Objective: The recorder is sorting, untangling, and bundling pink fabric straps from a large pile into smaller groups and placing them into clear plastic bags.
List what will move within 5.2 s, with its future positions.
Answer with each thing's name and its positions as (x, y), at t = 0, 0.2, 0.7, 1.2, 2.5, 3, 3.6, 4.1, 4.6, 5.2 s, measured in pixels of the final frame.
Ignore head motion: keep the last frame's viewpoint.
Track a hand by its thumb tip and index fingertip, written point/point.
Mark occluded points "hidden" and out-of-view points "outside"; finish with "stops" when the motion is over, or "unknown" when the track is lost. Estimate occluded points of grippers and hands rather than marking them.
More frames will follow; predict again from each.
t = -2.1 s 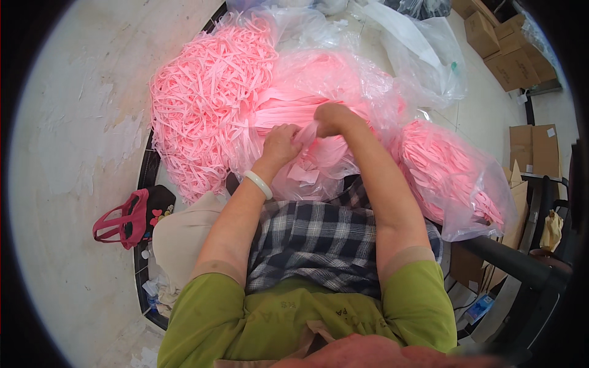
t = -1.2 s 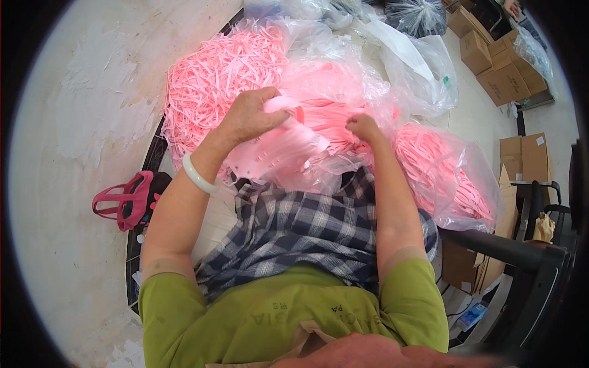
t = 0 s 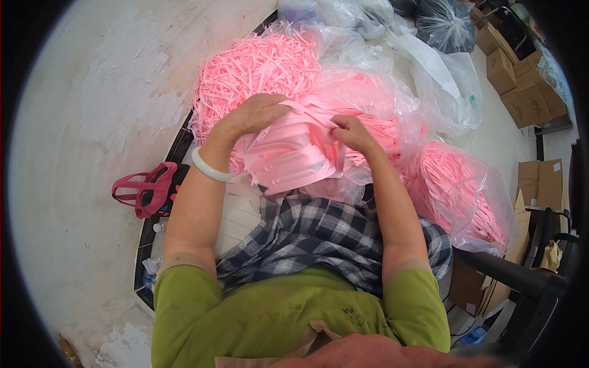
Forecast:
pink molded sheet of connected straps: (293, 145) (302, 126) (284, 131) (292, 126) (325, 265) (334, 275) (337, 273) (346, 263) (343, 268) (324, 261)
dark plaid cloth: (322, 237) (322, 237) (322, 237) (322, 237) (322, 237) (322, 237) (383, 301) (372, 291) (387, 279) (395, 292)
left hand: (288, 108)/(287, 111) (277, 90)/(279, 89) (273, 86)/(277, 96) (260, 76)/(265, 84) (187, 157)/(190, 150) (238, 173)/(242, 158) (315, 319)/(332, 298) (340, 292)/(338, 288) (343, 303)/(346, 294) (349, 302)/(356, 293)
right hand: (331, 132)/(327, 131) (347, 115)/(347, 114) (360, 130)/(359, 127) (382, 126)/(381, 124) (445, 171)/(447, 160) (416, 301)/(418, 300) (365, 331)/(370, 329) (356, 336)/(359, 329) (407, 298)/(414, 292) (364, 318)/(370, 310)

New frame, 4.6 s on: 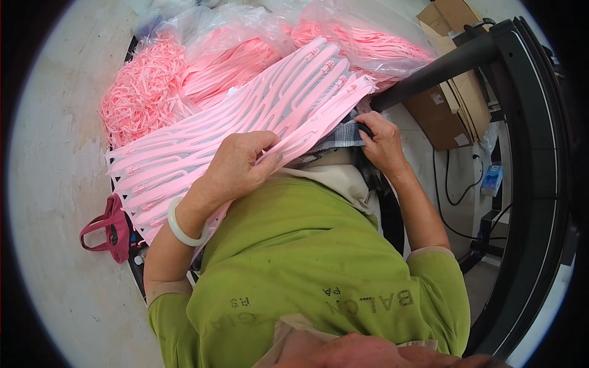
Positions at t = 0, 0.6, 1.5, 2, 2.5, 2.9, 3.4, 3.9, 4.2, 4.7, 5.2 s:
pink molded sheet of connected straps: (247, 124) (233, 136) (254, 116) (246, 129) (250, 141) (242, 141) (240, 97) (210, 131) (183, 121) (161, 133) (178, 140)
dark plaid cloth: (339, 143) (354, 147) (334, 154) (340, 167) (340, 167) (340, 167) (340, 167) (301, 112) (273, 114) (267, 126) (274, 103)
left hand: (277, 157)/(276, 151) (290, 161)/(290, 147) (287, 162)/(282, 152) (207, 94)/(199, 78) (202, 134)/(193, 133) (200, 126)/(199, 128) (174, 95)/(178, 90) (202, 92)/(207, 87) (150, 85)/(159, 76) (124, 115)/(117, 91) (165, 94)/(171, 85)
right hand: (361, 132)/(359, 120) (337, 181)/(331, 165) (347, 158)/(350, 141) (335, 155)/(336, 143) (364, 134)/(363, 121) (334, 163)/(323, 141) (325, 72)/(323, 63) (280, 44)/(278, 38) (291, 138)/(274, 112) (324, 140)/(317, 133) (258, 149)/(254, 145)

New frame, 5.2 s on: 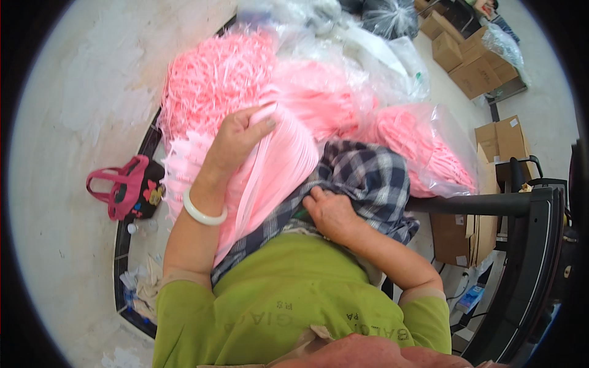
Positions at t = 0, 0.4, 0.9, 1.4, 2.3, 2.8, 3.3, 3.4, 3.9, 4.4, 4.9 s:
pink molded sheet of connected straps: (258, 170) (257, 167) (276, 185) (279, 173) (295, 212) (295, 203) (287, 204) (288, 203) (277, 195) (277, 206) (273, 202)
dark plaid cloth: (350, 182) (216, 269) stops
green-handled pick tool: (300, 214) (315, 211) (353, 128) (372, 109) (431, 200) (402, 210) (409, 174) (407, 176) (415, 168) (408, 135) (371, 118)
left hand: (274, 122)/(281, 114) (267, 113)/(276, 106) (301, 145)/(311, 131) (295, 126)/(305, 128) (299, 169)/(300, 161) (278, 153)/(277, 144) (203, 176)/(189, 150) (200, 178)/(190, 156) (128, 182)/(130, 177) (177, 174)/(173, 157) (258, 154)/(251, 154)
right hand: (314, 210)/(312, 205) (334, 222)/(335, 214) (338, 123)/(324, 102) (365, 103)/(354, 91) (410, 183)/(402, 189) (398, 201)/(398, 195) (405, 164)/(402, 158) (401, 164)/(396, 158) (406, 151)/(402, 148) (397, 120)/(394, 121) (337, 98)/(328, 123)

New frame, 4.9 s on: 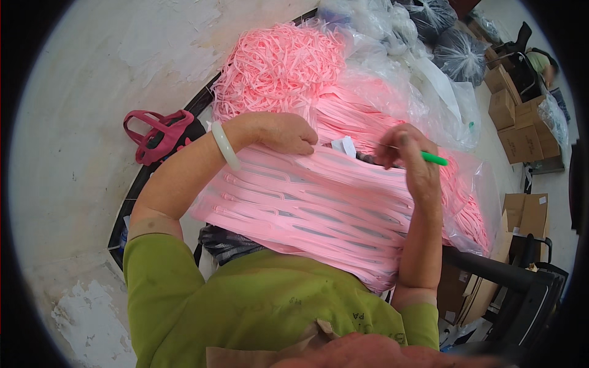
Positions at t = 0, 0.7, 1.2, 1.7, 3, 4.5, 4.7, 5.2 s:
pink molded sheet of connected straps: (308, 202) (319, 205) (316, 208) (318, 210) (324, 209) (326, 209) (326, 211) (316, 211)
green-handled pick tool: (429, 157) (378, 170) (378, 176) (365, 182) (397, 179) (499, 176) (482, 152) (391, 183)
thin pink scrap strip: hidden hidden hidden (342, 159) (384, 161) (474, 173) (447, 121) hidden
left hand: (310, 153)/(302, 150) (326, 149)/(336, 146) (325, 150)/(336, 145) (325, 154)/(334, 150) (330, 156)/(331, 159) (314, 167)/(313, 163) (317, 167)/(317, 168) (316, 170)/(320, 172)
right hand: (405, 128)/(388, 147) (346, 160)/(346, 154) (348, 165)/(347, 160) (351, 163)/(352, 162) (399, 157)/(402, 166) (491, 165)/(484, 168) (470, 131)/(460, 134) (367, 162)/(350, 175)

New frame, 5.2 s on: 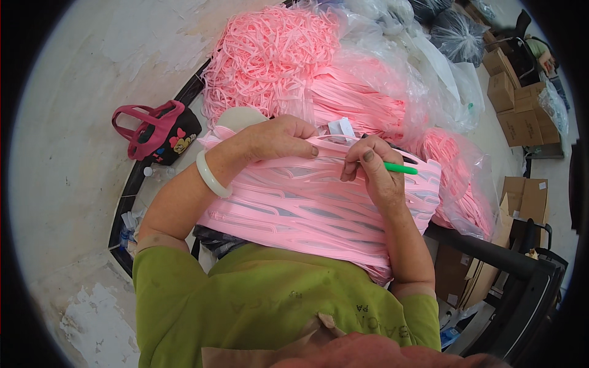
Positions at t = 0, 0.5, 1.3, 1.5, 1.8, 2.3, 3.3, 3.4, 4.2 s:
green-handled pick tool: (394, 167) (377, 177) (413, 187) (339, 183) (327, 180) (381, 182) (471, 234) (463, 234) (360, 217)
thin pink scrap strip: hidden hidden hidden (333, 163) (329, 159) (366, 163) hidden hidden hidden
left hand: (313, 154)/(318, 156) (323, 153)/(331, 151) (324, 147)/(331, 148) (328, 150)/(337, 150) (330, 154)/(337, 151) (324, 153)/(332, 152) (303, 173)/(308, 165) (303, 172)/(309, 165) (309, 177)/(318, 167)
right hand: (368, 145)/(350, 158) (343, 161)/(337, 169) (377, 164)/(376, 169) (329, 165)/(341, 160) (329, 163)/(337, 164) (381, 158)/(385, 163) (478, 215)/(456, 216) (471, 216)/(445, 216) (332, 205)/(334, 202)

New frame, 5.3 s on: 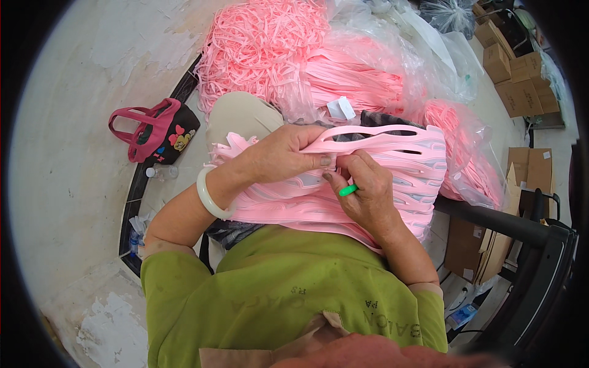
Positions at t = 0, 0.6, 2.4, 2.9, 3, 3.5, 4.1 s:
pink molded sheet of connected straps: (320, 189) (334, 184) (320, 190) (322, 190) (323, 189) (322, 196) (332, 188)
green-handled pick tool: (349, 190) (476, 202) (371, 210) (415, 226) (401, 223) (349, 204) (473, 211)
thin pink scrap strip: (334, 163) (439, 175) hidden hidden hidden hidden hidden
thin pink scrap strip: hidden hidden hidden hidden hidden (336, 178) (437, 190)
left hand: (332, 162)/(343, 148) (319, 150)/(326, 144) (314, 167)/(315, 158) (316, 166)/(322, 151) (320, 167)/(328, 153) (336, 176)/(342, 162) (318, 164)/(327, 154)
right hand: (332, 173)/(340, 164) (473, 182)/(474, 185) (346, 195)/(342, 188) (374, 198)/(378, 197) (366, 195)/(369, 194) (334, 187)/(341, 183) (467, 196)/(467, 198)

